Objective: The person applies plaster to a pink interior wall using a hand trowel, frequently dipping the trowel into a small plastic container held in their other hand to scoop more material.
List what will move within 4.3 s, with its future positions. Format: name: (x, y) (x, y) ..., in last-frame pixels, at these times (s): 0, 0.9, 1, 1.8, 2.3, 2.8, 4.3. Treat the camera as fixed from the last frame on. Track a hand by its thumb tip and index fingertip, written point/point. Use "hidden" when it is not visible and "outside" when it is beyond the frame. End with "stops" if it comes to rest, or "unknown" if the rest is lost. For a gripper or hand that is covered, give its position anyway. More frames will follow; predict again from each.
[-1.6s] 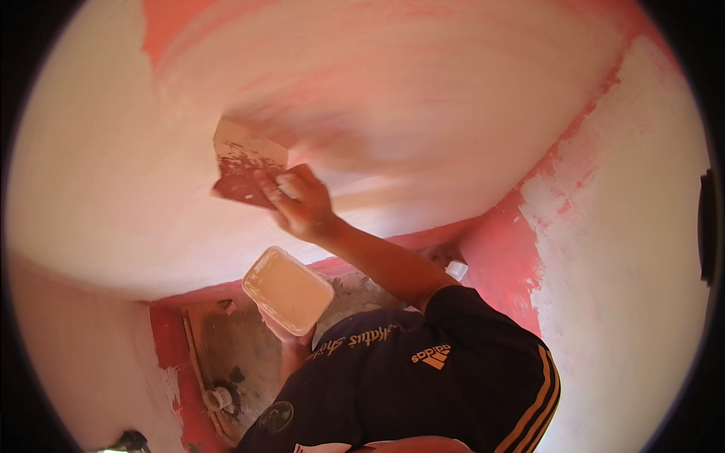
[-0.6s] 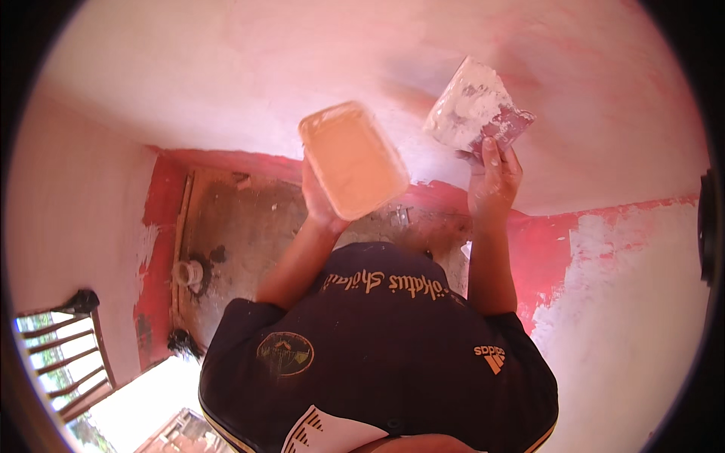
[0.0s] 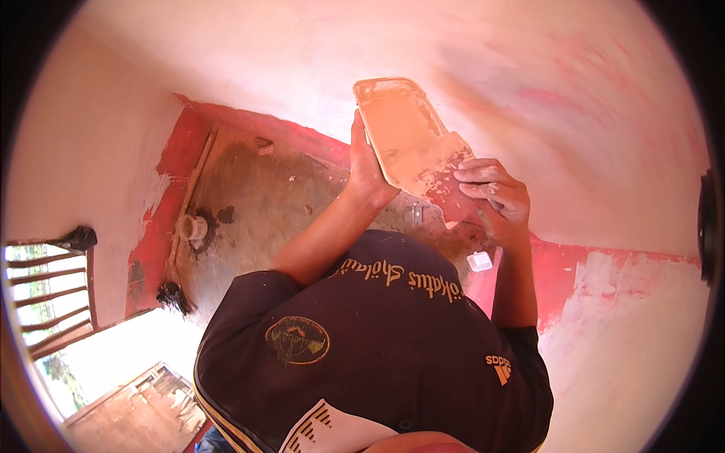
red plaster scraper: (439, 177) (414, 218) (399, 229) (434, 201) (443, 267) (433, 263) (401, 209)
rectangular plastic tub of plaster: (400, 130) (347, 163) (347, 167) (369, 208) (364, 217) (385, 261) (393, 208)
left hand: (360, 110)/(402, 98) (295, 154)/(344, 126) (298, 156)/(344, 131) (333, 187)/(375, 177) (325, 201)/(363, 190) (347, 238)/(402, 219) (351, 190)/(403, 180)
right hand: (475, 195)/(462, 192) (448, 237)/(442, 228) (433, 248)/(426, 242) (462, 214)/(461, 198) (472, 274)/(471, 264) (460, 272)/(466, 242) (415, 213)/(412, 191)

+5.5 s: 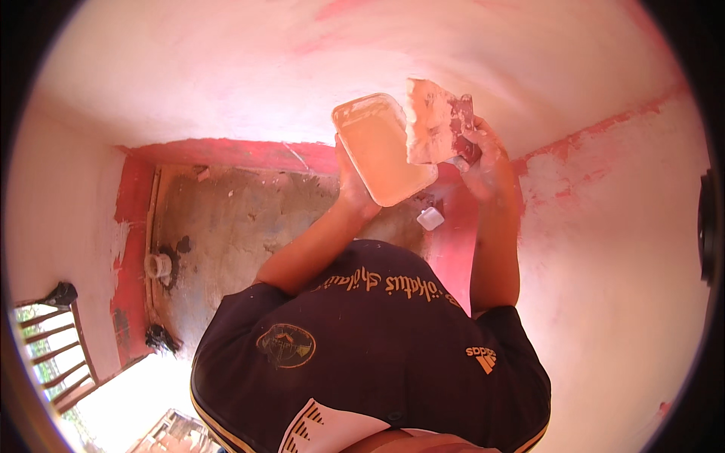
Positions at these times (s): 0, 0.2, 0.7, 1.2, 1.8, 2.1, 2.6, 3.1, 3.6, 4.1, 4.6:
red plaster scraper: (439, 122) (513, 147) (576, 153) (570, 207) (603, 216) (618, 193) (598, 184) (505, 75) (454, 55) (451, 63) (575, 47)
rectangular plastic tub of plaster: (383, 148) (458, 169) (498, 175) (537, 214) (533, 215) (572, 196) (549, 179) (446, 75) (396, 68) (392, 65) (425, 63)
left hand: (343, 124)/(387, 111) (429, 144)/(457, 137) (463, 147)/(501, 141) (536, 201)/(547, 184) (513, 184)/(542, 177) (565, 175)/(575, 164) (535, 150)/(555, 150) (407, 46)/(450, 56) (358, 46)/(401, 49) (357, 44)/(400, 48) (426, 48)/(431, 41)
right hand: (466, 127)/(461, 116) (527, 165)/(527, 149) (580, 183)/(584, 161) (581, 231)/(584, 212) (607, 239)/(611, 211) (629, 214)/(631, 190) (600, 201)/(608, 183) (521, 94)/(529, 79) (466, 71)/(473, 61) (465, 80)/(475, 74) (597, 64)/(596, 54)

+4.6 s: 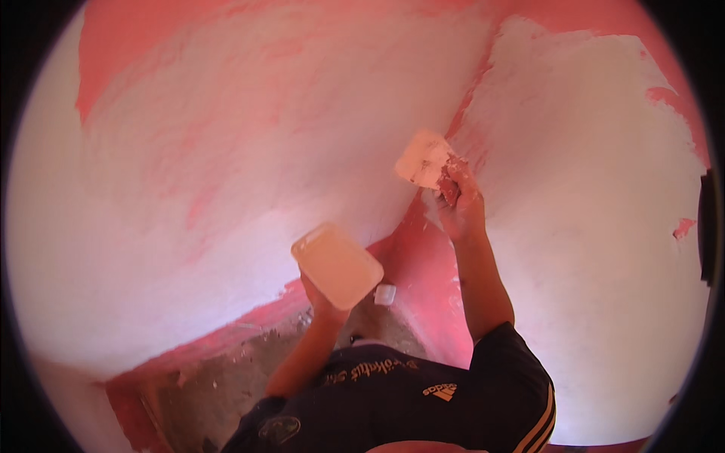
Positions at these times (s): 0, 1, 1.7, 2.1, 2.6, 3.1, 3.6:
red plaster scraper: (431, 164) outside outside outside (548, 21) (549, 19) (546, 25)
rectangular plastic tub of plaster: (336, 265) (391, 223) (409, 220) (396, 231) (423, 237) (420, 228) (401, 225)
left hand: (330, 255)/(327, 239) (376, 228)/(378, 209) (392, 224)/(396, 205) (373, 235)/(383, 213) (405, 241)/(409, 221) (400, 229)/(405, 213) (380, 233)/(385, 212)
right hand: (454, 167)/(449, 153) outside outside outside (547, 16)/(545, 14) (543, 12)/(540, 10) (544, 20)/(538, 24)

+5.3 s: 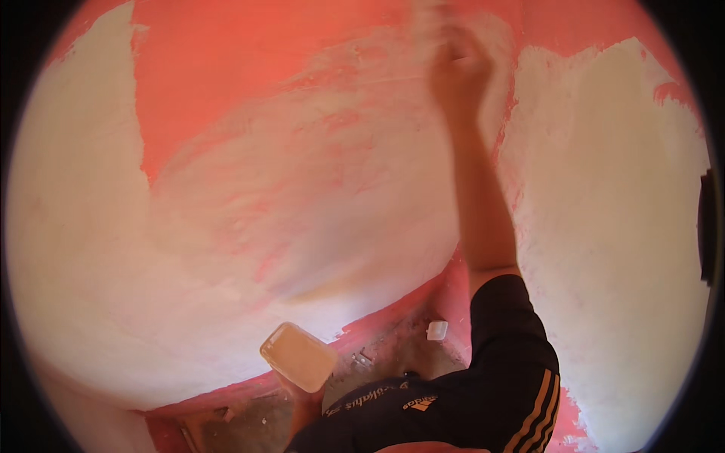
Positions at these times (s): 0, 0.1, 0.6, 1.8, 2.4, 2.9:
red plaster scraper: (436, 23) (487, 25) (448, 4) (114, 201) (502, 154) (530, 101)
rectangular plastic tub of plaster: (298, 357) (287, 361) (249, 385) (230, 401) (251, 382) (318, 330)
left hand: (280, 357)/(286, 341) (269, 360)/(274, 347) (226, 386)/(234, 370) (215, 405)/(219, 391) (230, 386)/(242, 371) (297, 337)/(310, 320)
right hand: (449, 37)/(444, 29) (481, 30)/(478, 39) (447, 12)/(446, 11) (139, 221)/(123, 207) (517, 146)/(511, 146) (531, 99)/(530, 97)

